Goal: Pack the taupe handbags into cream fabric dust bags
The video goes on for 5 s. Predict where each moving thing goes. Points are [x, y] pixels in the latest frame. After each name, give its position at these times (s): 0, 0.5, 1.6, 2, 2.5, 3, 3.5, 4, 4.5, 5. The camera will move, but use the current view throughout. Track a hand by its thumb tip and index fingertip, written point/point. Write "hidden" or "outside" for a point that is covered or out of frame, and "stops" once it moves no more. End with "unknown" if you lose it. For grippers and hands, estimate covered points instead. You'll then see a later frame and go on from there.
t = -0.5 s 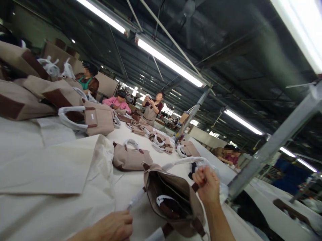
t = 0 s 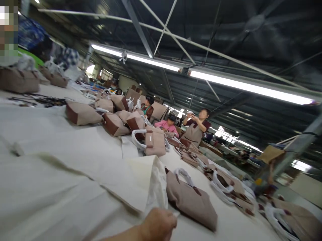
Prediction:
cream dust bag sheet: [128, 184] [126, 185] [141, 180] [149, 179] [154, 183] [159, 193] [161, 193] [159, 184] [161, 184] [159, 182]
left hand: [166, 234]/[171, 233] [165, 220]/[168, 219] [165, 202]/[159, 202] [171, 211]/[173, 208] [169, 212]/[171, 208] [166, 209]/[165, 206] outside/[178, 232] [188, 226]/[184, 218] [187, 213]/[181, 224] [184, 213]/[189, 215]

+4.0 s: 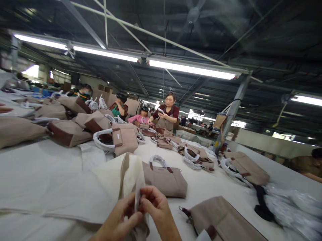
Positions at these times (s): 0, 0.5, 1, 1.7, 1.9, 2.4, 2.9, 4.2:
left hand: [144, 213]/[145, 206] [141, 202]/[141, 214] [140, 202]/[148, 201] [141, 202]/[152, 204] [143, 202]/[147, 217] [140, 195]/[139, 205] [141, 201]/[141, 206] [136, 197]/[131, 208]
right hand: [141, 199]/[139, 194] [141, 202]/[141, 193] [137, 201]/[138, 205] [144, 192]/[144, 200] [144, 193]/[144, 200] [139, 198]/[139, 202] [139, 200]/[138, 201] [138, 199]/[139, 205]

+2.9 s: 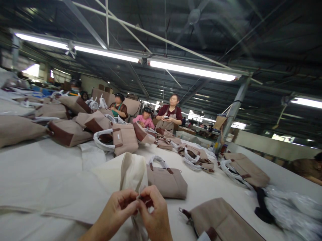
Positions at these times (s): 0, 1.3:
left hand: [142, 202]/[141, 208] [136, 198]/[131, 210]

